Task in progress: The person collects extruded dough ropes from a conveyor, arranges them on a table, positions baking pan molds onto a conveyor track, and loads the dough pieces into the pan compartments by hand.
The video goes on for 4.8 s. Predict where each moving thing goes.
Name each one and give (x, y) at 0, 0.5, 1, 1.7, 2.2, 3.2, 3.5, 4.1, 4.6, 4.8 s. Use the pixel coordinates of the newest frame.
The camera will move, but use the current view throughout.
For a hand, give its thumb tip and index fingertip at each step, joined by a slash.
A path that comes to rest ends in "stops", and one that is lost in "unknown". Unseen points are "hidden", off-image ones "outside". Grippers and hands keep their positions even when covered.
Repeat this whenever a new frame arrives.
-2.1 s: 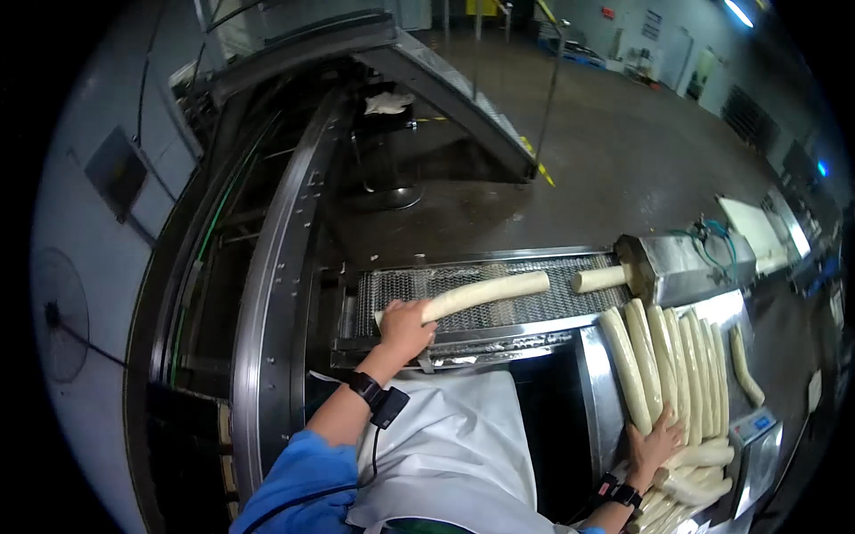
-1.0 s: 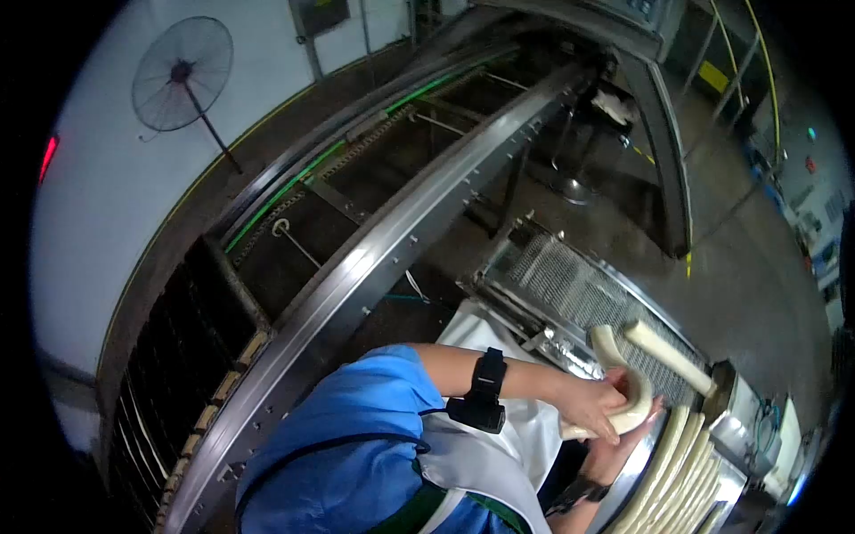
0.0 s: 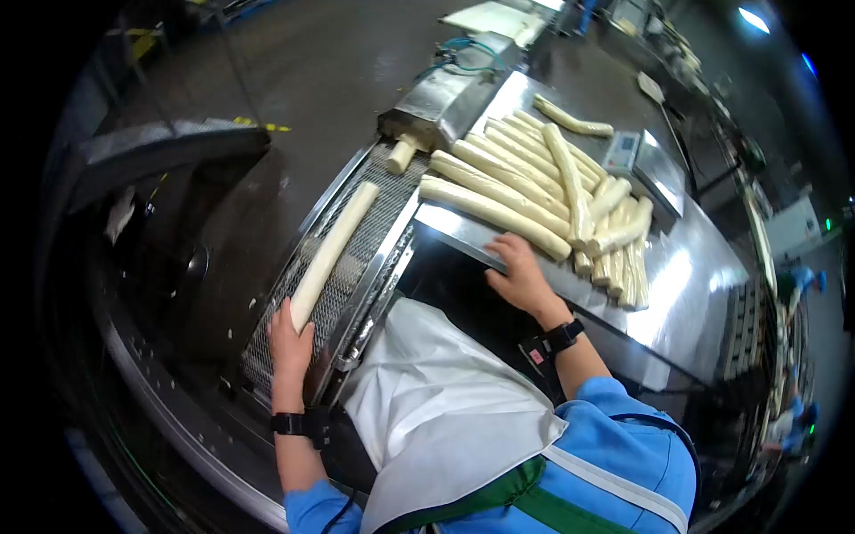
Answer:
black five-slot baking pan: hidden hidden hidden (511, 325) (509, 284) outside outside outside outside outside
pale dough rope: (331, 251) (378, 321) (564, 182) (597, 188) stops
pale dough rope: (401, 155) (401, 155) (401, 155) (401, 155) (401, 155) (401, 155) (401, 155) (401, 155) (281, 437) (372, 511)
left hand: (307, 327)/(284, 301) (386, 372)/(386, 343) (443, 366)/(430, 354) (455, 303)/(441, 296) (452, 288)/(449, 277) outside outside outside outside outside
right hand: (492, 271)/(491, 244) (382, 293)/(373, 305) (599, 195)/(601, 173) (586, 348)/(588, 349) (579, 306)/(578, 311) (440, 454)/(433, 444) outside (243, 409)/(220, 397) (298, 479)/(280, 468) outside

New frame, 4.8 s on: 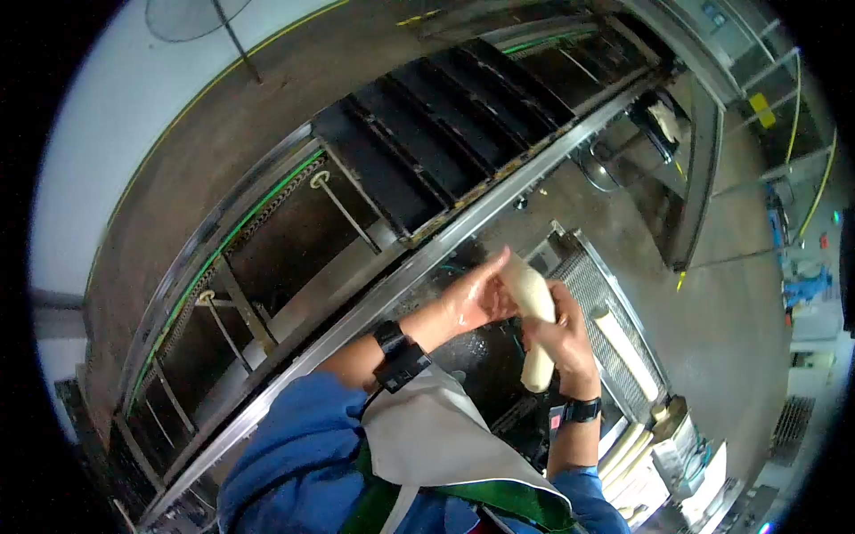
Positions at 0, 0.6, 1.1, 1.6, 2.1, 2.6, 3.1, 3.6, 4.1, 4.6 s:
pale dough rope: (534, 314) (303, 202) (252, 239) (264, 200) (337, 182) (331, 193) stops
pale dough rope: (625, 351) hidden hidden (548, 183) (447, 186) (447, 186) (447, 186) (447, 186) (447, 186) (327, 143)
pale dough rope: hidden hidden hidden hidden (663, 412) (663, 412) (619, 368) (585, 294) (358, 124) (349, 151)
pair of pale dough ropes: (597, 475) (597, 475) (597, 475) (597, 475) (597, 475) (597, 475) (605, 467) (687, 365) (430, 96) (430, 96)
pale dough rope: hidden hidden hidden hidden hidden (646, 404) (646, 404) (644, 384) (640, 364) (636, 344)
left hand: (507, 253)/(518, 272) (360, 208)/(340, 202) (328, 249)/(305, 237) (345, 250)/(310, 211) (387, 189)/(380, 169) (591, 314)/(617, 305) (586, 348)/(592, 338) (589, 262)/(594, 269) (386, 148)/(363, 139) (317, 159)/(307, 156)
right hand: (527, 322)/(534, 286) (553, 276)/(557, 250) (526, 275)/(535, 252) (721, 260)/(708, 217) (587, 464)/(607, 467) (549, 505)/(584, 504) (567, 493)/(573, 486) (712, 412)/(695, 393) (520, 140)/(532, 119) (600, 282)/(619, 261)

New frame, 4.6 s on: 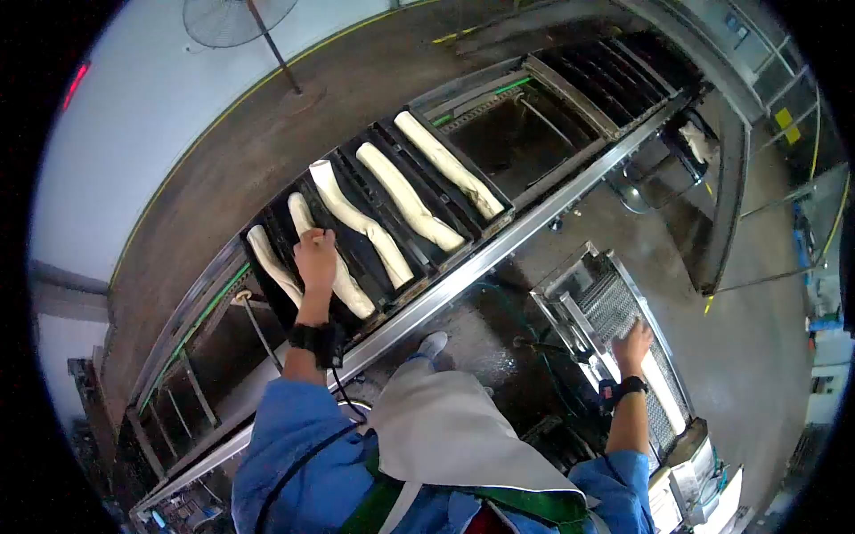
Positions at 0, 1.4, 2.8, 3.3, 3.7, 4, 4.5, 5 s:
pale dough rope: (657, 383) (626, 426) (635, 437) (505, 187) (399, 201) (391, 183) (397, 171) (397, 171)
bunch of pale dough ropes: hidden (654, 491) (659, 464) (577, 163) (464, 128) (464, 128) (479, 120) (476, 120)
pale dough rope: hidden (650, 338) (650, 338) (650, 338) (650, 338) (643, 303) (638, 275) (701, 250)
left hand: (329, 237)/(320, 232) (662, 451)/(653, 436) (672, 441)/(668, 433) (507, 169)/(506, 169) (409, 186)/(381, 175) (396, 148)/(373, 133) (494, 115)/(480, 107) (451, 53)/(416, 42)
right hand: (618, 339)/(639, 317) (627, 522)/outside (649, 478)/(658, 458) (610, 183)/(611, 143) (551, 185)/(556, 168) (615, 249)/(624, 233) (634, 231)/(642, 221) (720, 202)/(717, 192)

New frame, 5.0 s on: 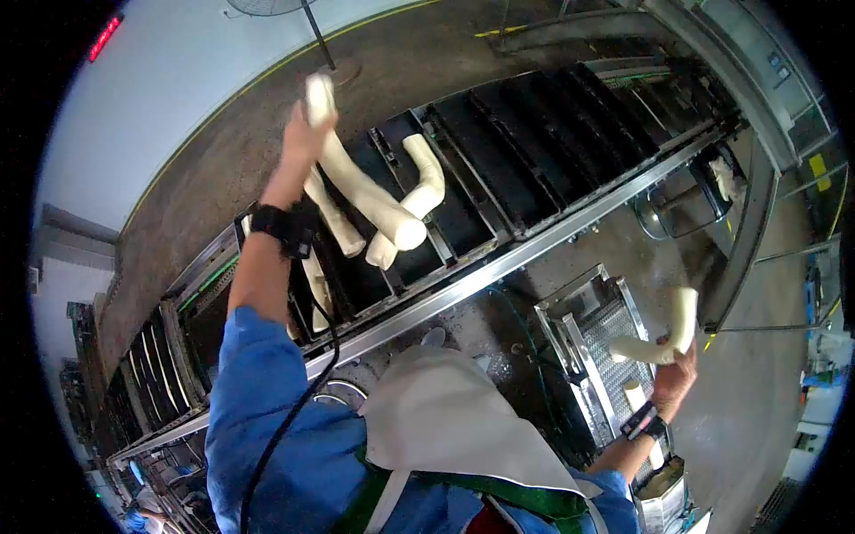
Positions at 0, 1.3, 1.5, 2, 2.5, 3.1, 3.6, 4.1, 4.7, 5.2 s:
bunch of pale dough ropes: (367, 198) (359, 232) (365, 237) (386, 224) (400, 224) hidden hidden hidden hidden hidden
pale dough rope: (668, 344) hidden hidden hidden hidden hidden (683, 433) stops
pale dough rope: (644, 421) (639, 298) (638, 285) (661, 259) (725, 291) (680, 420) stops
pale dough rope: hidden hidden hidden hidden (708, 332) (708, 332) (701, 327) (712, 318) (696, 401) (691, 411)
pale dough rope: hidden hidden hidden hidden hidden (719, 378) (719, 378) (719, 378) (719, 378) (700, 342)
left hand: (333, 115)/(298, 102) (341, 224)/(326, 225) (349, 250)/(331, 249) (412, 182)/(387, 165) (429, 208)/(412, 193) (691, 269)/(700, 267) (684, 299)/(691, 290) (697, 325)/(692, 324) (732, 367)/(722, 377) (688, 323)/(694, 319)
right hand: (679, 353)/(687, 327) (628, 291)/(635, 274) (629, 282)/(634, 264) (657, 247)/(660, 240) (749, 296)/(754, 296) (700, 408)/(707, 413) (655, 440)/(666, 455) (656, 438)/(661, 461) (683, 415)/(685, 418) (653, 436)/(662, 455)

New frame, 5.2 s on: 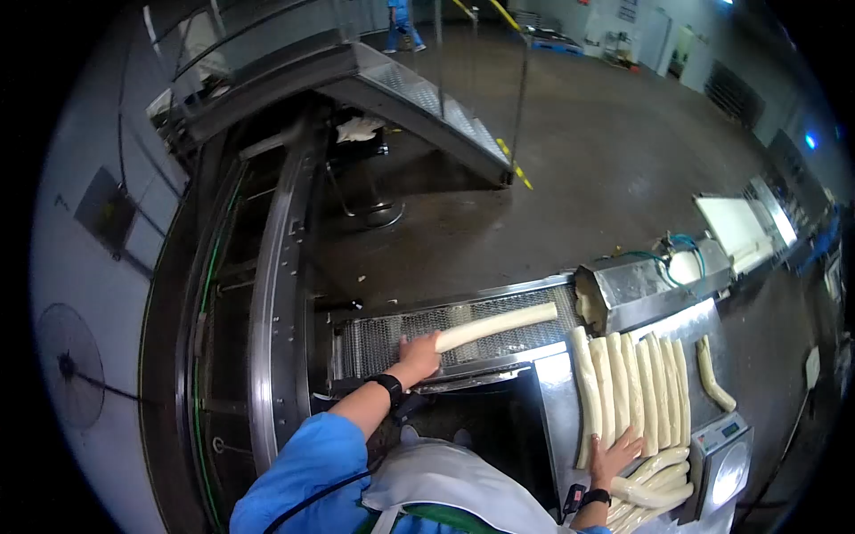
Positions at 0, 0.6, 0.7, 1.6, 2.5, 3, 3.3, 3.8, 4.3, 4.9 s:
pale dough rope: (620, 387) (620, 387) (620, 387) (620, 387) (620, 387) (620, 387) (620, 387) (592, 377) (276, 244) (193, 234)
pale dough rope: (604, 387) (604, 387) (604, 387) (604, 387) (604, 387) (604, 387) (604, 387) (573, 375) (228, 246) (177, 263)
pale dough rope: (588, 394) (588, 394) (588, 394) (588, 394) (588, 394) (578, 391) (573, 394) (539, 376) (205, 247) (178, 283)
pale dough rope: (484, 327) (450, 344) (446, 343) (386, 345) (483, 318) (450, 316) (419, 332) (198, 262) (103, 381) (103, 381)
pale dough rope: hidden (513, 337) (513, 337) (513, 337) (513, 337) (480, 331) (424, 338) (246, 238) (194, 295) (194, 295)
pale dough rope: hidden hidden hidden hidden hidden (560, 310) (560, 310) (560, 310) (560, 310) (532, 302)
left hand: (436, 356)/(438, 335) (410, 376)/(410, 356) (406, 376)/(405, 357) (370, 373)/(374, 374) (440, 346)/(441, 335) (403, 351)/(400, 339) (407, 375)/(415, 369) (236, 243)/(247, 232) (210, 313)/(220, 309) (202, 361)/(206, 355)
right hand: (594, 440)/(635, 427) (571, 447)/(614, 428) (571, 448)/(614, 429) (569, 447)/(602, 423) (570, 451)/(593, 423) (569, 447)/(589, 431) (567, 443)/(590, 426) (554, 416)/(558, 407) (278, 208)/(296, 207) (342, 296)/(330, 275)

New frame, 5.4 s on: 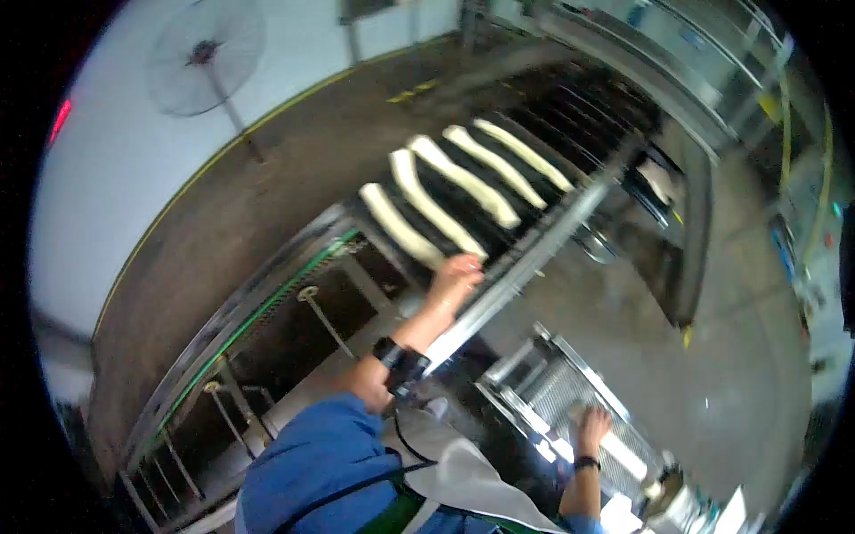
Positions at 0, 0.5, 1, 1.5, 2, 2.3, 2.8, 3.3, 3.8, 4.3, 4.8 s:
pale dough rope: (497, 164) (497, 164) (497, 164) (497, 164) (398, 218) (385, 234) hidden hidden hidden hidden hidden
pale dough rope: (465, 180) (465, 180) (465, 180) (366, 239) (406, 240) (406, 240) hidden hidden hidden hidden hidden
pale dough rope: (430, 207) (389, 229) (377, 256) (345, 298) (345, 298) (345, 298) hidden hidden hidden hidden hidden
pale dough rope: (615, 445) (613, 529) outside stops
pale dough rope: hidden (669, 491) (669, 491) (669, 491) (663, 451) (671, 438) outside outside stops
left hand: (470, 279)/(470, 261) (412, 227)/(392, 215) (386, 244)/(361, 236) (392, 245)/(371, 238) (422, 241)/(393, 215) (405, 252)/(370, 239) (495, 251)/(491, 217) (648, 429)/(663, 419) outside/(636, 531) outside unknown
right hand: (573, 423)/(585, 413) outside outside (612, 482)/(616, 478) (608, 432)/(619, 421) (609, 424)/(623, 414) outside outside unknown

